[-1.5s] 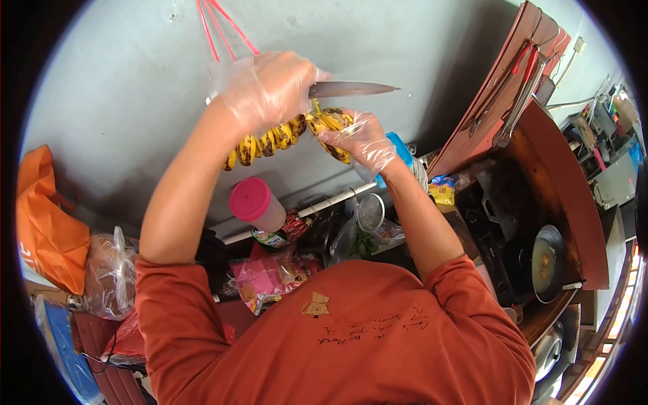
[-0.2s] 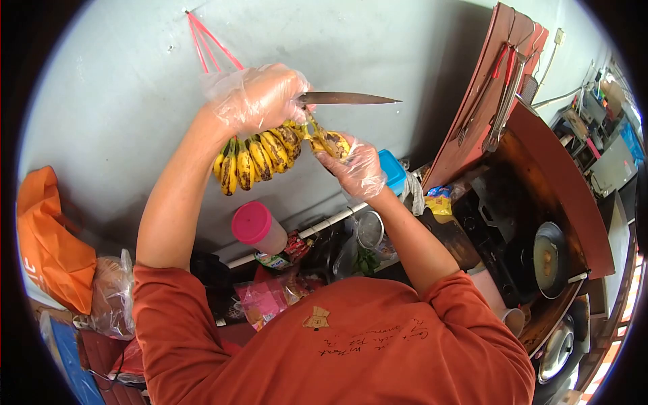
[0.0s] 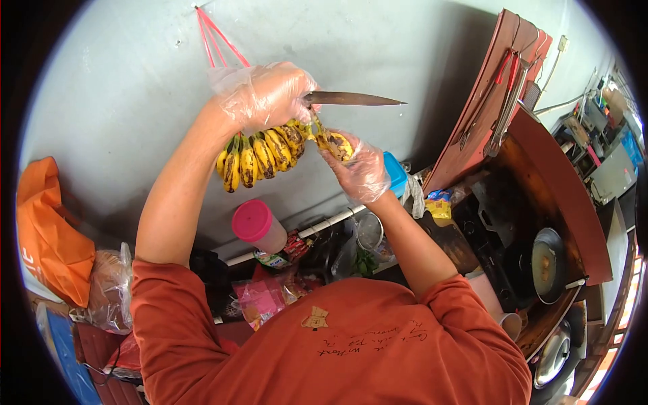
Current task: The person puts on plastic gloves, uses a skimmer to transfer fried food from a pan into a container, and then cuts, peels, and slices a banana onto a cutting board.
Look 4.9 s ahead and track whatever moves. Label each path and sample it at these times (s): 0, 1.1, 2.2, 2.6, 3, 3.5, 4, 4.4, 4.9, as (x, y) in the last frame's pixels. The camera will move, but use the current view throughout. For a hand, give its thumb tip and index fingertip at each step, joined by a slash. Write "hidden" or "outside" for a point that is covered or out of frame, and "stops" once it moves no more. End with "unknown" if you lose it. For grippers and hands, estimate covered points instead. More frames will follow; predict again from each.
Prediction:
kitchen knife with white handle: (329, 98) (307, 127) (296, 170) (277, 179) (265, 177) (254, 170) (203, 193) (175, 208) (417, 207)
pair of small yellow bananas: (336, 146) (463, 254) (458, 251) (457, 259) stops
bare banana stalk: (312, 119) (321, 118) (262, 124) (239, 128) (202, 134) (181, 141) (171, 180) (201, 197) (446, 235)
pink string loop: (221, 40) (221, 40) (221, 40) (221, 40) (203, 64) (197, 63) (221, 62) (241, 65) (230, 68)
left hand: (303, 114)/(301, 102) (272, 121)/(283, 114) (272, 153)/(276, 136) (254, 161)/(264, 145) (242, 161)/(245, 142) (229, 159)/(229, 148) (207, 184)/(199, 182) (225, 191)/(206, 184) (431, 235)/(430, 225)
right hand: (324, 150)/(329, 131) (460, 252)/(465, 253) (452, 251)/(473, 235) (329, 113)/(329, 98) (241, 122)/(258, 115) (234, 109)/(242, 106) (263, 85)/(268, 84) (286, 105)/(293, 104) (432, 242)/(434, 228)

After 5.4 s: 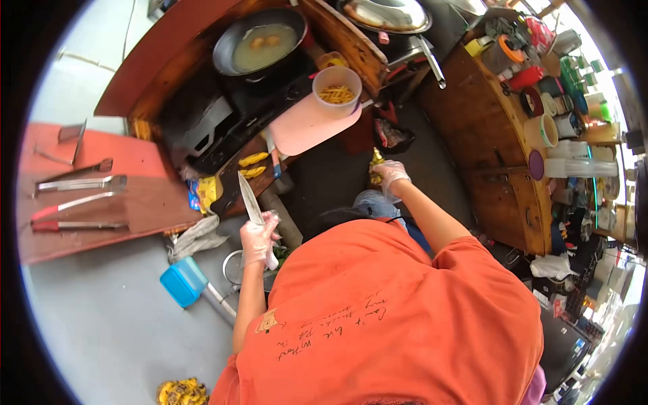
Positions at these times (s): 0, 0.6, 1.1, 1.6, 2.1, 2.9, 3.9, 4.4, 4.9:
kitchen knife with white handle: (254, 211) (291, 202) (295, 190) (288, 196) (256, 275) outside outside outside outside
bare banana stalk: (377, 168) (389, 127) hidden hidden hidden hidden hidden hidden hidden
large bunch of bananas: (182, 393) (182, 393) (182, 393) (182, 393) (182, 393) (192, 404) outside outside outside
left hand: (277, 215)/(272, 213) (303, 211)/(295, 210) (306, 201)/(299, 202) (298, 209)/(289, 213) (272, 274)/(270, 271) outside outside outside outside
right hand: (373, 172)/(373, 165) (390, 127)/(391, 125) (424, 79)/(426, 77) (413, 62)/(416, 66) (365, 145)/(369, 147) (162, 396)/(158, 387) outside/(163, 400) stops

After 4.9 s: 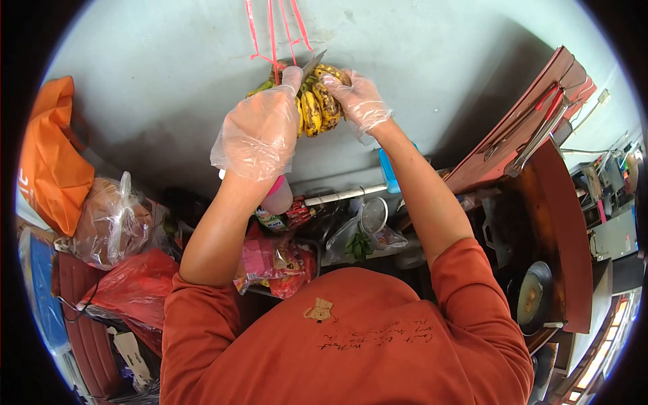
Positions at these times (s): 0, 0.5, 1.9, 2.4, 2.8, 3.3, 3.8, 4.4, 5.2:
kitchen knife with white handle: (308, 70) (316, 60) (300, 74) (308, 82) (311, 78) (326, 75) (317, 78) (423, 199) (402, 264)
small cluster of spotted bananas: (332, 82) (328, 83) (336, 77) (352, 93) (349, 86) (345, 89) (359, 96) (417, 234) (452, 317)
left hand: (286, 96)/(288, 77) (293, 90)/(295, 73) (275, 96)/(283, 76) (276, 100)/(288, 80) (279, 93)/(296, 75) (289, 95)/(307, 74) (286, 89)/(306, 72) (427, 220)/(423, 214) (398, 268)/(395, 263)
right hand: (322, 76)/(327, 78) (321, 80)/(326, 78) (322, 75)/(333, 67) (329, 94)/(341, 88) (323, 92)/(341, 89) (323, 95)/(333, 85) (343, 89)/(353, 91) (427, 223)/(419, 216) (464, 308)/(462, 308)

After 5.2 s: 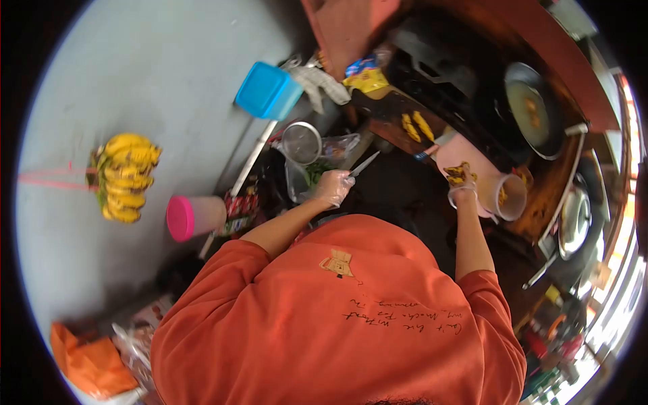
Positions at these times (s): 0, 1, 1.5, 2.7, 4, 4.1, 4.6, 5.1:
kitchen knife with white handle: (356, 170) (380, 167) (526, 169) (495, 129) (417, 108) (451, 121) hidden hidden
small cluster of spotted bananas: (460, 175) (469, 159) (511, 203) (493, 157) (473, 167) stops
domed steel wok lid: (573, 221) (573, 221) (573, 221) (573, 221) (573, 221) (573, 221) (576, 223) (608, 212)
long-handled mesh skimmer: (544, 268) (544, 268) (544, 268) (544, 268) (544, 268) (544, 268) (549, 261) (564, 256)
left hand: (353, 178)/(348, 174) (382, 179)/(382, 168) (541, 197)/(530, 198) (501, 147)/(494, 151) (428, 115)/(432, 106) (475, 134)/(479, 128) (589, 226)/(588, 222) (621, 205)/(622, 201)
right hand: (464, 162)/(462, 162) (472, 147)/(474, 147) (526, 216)/(523, 190) (507, 170)/(502, 163) (482, 279)/(479, 279) (494, 295)/(490, 297) (537, 272)/(534, 275) (541, 278)/(537, 281)

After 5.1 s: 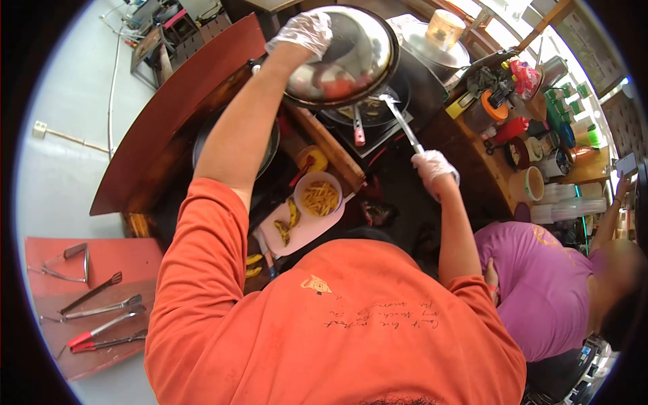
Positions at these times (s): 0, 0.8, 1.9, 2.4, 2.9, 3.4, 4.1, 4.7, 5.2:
domed steel wok lid: (334, 56) (234, 146) stops
long-handled mesh skimmer: (398, 115) (388, 109) (390, 77) (387, 83) (400, 82) (393, 89) (394, 114) (395, 106) (409, 104)
metal ladle with pink handle: (357, 126) (357, 126) (350, 106) (328, 98) (334, 85) (307, 83) (323, 111) (347, 80) (326, 59)
fried food pieces: hidden (353, 98) (353, 98) (353, 98) (353, 98) (353, 98) (359, 106) (370, 92) (385, 91)
left hand: (325, 29)/(323, 24) (222, 124)/(220, 120) (353, 128)/(349, 130) (341, 114)/(337, 115) (317, 78)/(315, 80) (288, 74)/(287, 75) (295, 96)/(293, 99) (330, 73)/(331, 73) (311, 50)/(310, 47)
right hand: (415, 161)/(419, 164) (401, 151)/(409, 156) (405, 110)/(413, 116) (410, 117)/(415, 123) (423, 120)/(429, 125) (421, 116)/(426, 129) (432, 130)/(436, 144) (430, 127)/(442, 141) (432, 129)/(441, 141)

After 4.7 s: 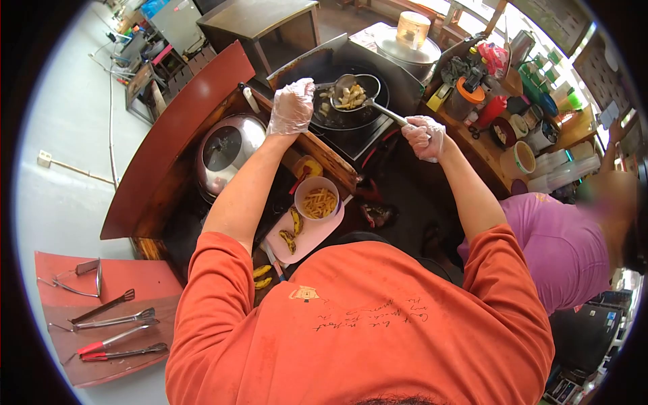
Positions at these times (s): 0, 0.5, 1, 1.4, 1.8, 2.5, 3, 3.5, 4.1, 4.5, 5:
long-handled mesh skimmer: (372, 103) (384, 99) (379, 93) (369, 99) (366, 113) (363, 111) (371, 108) (377, 99) (381, 100) (364, 103) (355, 108)
metal ladle with pink handle: (326, 87) (307, 72) (312, 66) (298, 87) (300, 108) (315, 91) (295, 92) (311, 109) (311, 90) (304, 87) (311, 116)
fried food pieces: (350, 97) (365, 94) (356, 92) (345, 98) (345, 110) (345, 105) (351, 101) (359, 92) (362, 93) (345, 97) (340, 99)
left hand: (309, 82)/(310, 81) (291, 66)/(290, 63) (294, 58)/(293, 55) (271, 71)/(270, 72) (269, 89)/(268, 93) (287, 77)/(287, 77) (280, 85)/(281, 87) (281, 108)/(281, 110) (285, 96)/(287, 97) (288, 101)/(286, 99) (292, 114)/(287, 117)
right hand: (407, 116)/(420, 126) (409, 118)/(419, 126) (404, 113)/(409, 121) (403, 117)/(406, 130) (398, 130)/(404, 141) (399, 129)/(409, 140) (403, 127)/(413, 139) (414, 122)/(421, 134) (416, 123)/(421, 135) (397, 124)/(405, 135) (375, 145)/(388, 150)

